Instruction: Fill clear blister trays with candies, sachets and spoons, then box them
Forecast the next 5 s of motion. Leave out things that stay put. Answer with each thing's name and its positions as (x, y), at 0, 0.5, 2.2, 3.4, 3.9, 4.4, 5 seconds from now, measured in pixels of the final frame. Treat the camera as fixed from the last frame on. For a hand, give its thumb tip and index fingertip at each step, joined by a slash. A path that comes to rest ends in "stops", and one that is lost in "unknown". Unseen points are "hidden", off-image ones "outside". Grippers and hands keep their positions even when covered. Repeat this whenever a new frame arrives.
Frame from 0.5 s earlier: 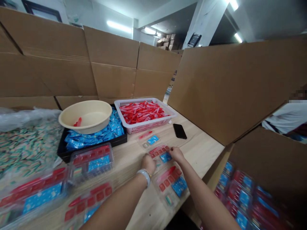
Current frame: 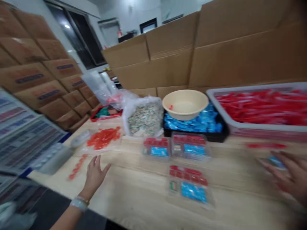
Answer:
clear blister insert with red candies: (78, 167) (72, 168) (285, 142) outside outside (216, 205) (233, 192)
clear blister tray with blue sachet and spoon: (271, 160) hidden (274, 151) outside outside (217, 213) (238, 205)
left hand: (113, 164)/(106, 157) (78, 182)/(79, 184) (260, 144)/(252, 138) outside/(298, 173) unknown
right hand: (266, 164)/(264, 154) (103, 191)/(102, 182) (302, 140)/(300, 140) outside outside (245, 217)/(228, 200) (258, 202)/(243, 199)

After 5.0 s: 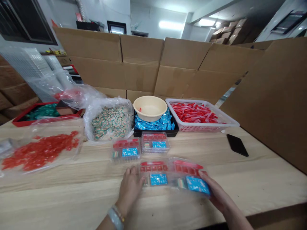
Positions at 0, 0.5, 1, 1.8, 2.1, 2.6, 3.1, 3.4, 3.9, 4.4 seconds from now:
clear blister insert with red candies: (187, 169) (199, 169) (201, 172) (201, 172) (201, 172) (201, 172) (201, 172) (201, 172) hidden hidden
clear blister tray with blue sachet and spoon: (189, 177) (200, 175) (201, 178) (201, 178) (201, 178) (201, 178) (201, 178) (201, 178) hidden hidden
filled clear blister tray: (154, 174) (154, 174) (154, 193) (139, 166) (128, 147) (125, 145) stops
stack of filled clear blister trays: (155, 143) (155, 143) (155, 143) (155, 143) (155, 143) (158, 144) (173, 141) (191, 142) (221, 181) (180, 164)
left hand: (142, 176)/(137, 168) (138, 177)/(134, 170) (150, 188)/(147, 181) (129, 168)/(128, 163) (115, 149)/(115, 147) unknown
right hand: (199, 170)/(192, 172) (211, 174)/(212, 176) (176, 188)/(174, 181) (157, 160)/(156, 160) (137, 139)/(139, 138) (162, 135)/(165, 141) (180, 134)/(180, 133) (204, 136)/(203, 129) (233, 168)/(222, 173) (195, 153)/(182, 153)

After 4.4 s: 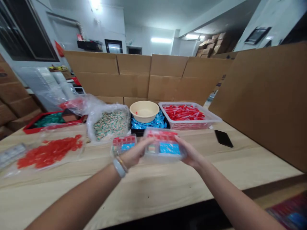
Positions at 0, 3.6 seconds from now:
stack of filled clear blister trays: (162, 144) (192, 166)
stack of filled clear blister trays: (124, 150) (174, 184)
left hand: (148, 134)/(153, 136) (207, 166)/(197, 162)
right hand: (174, 137)/(166, 139) (213, 169)/(197, 166)

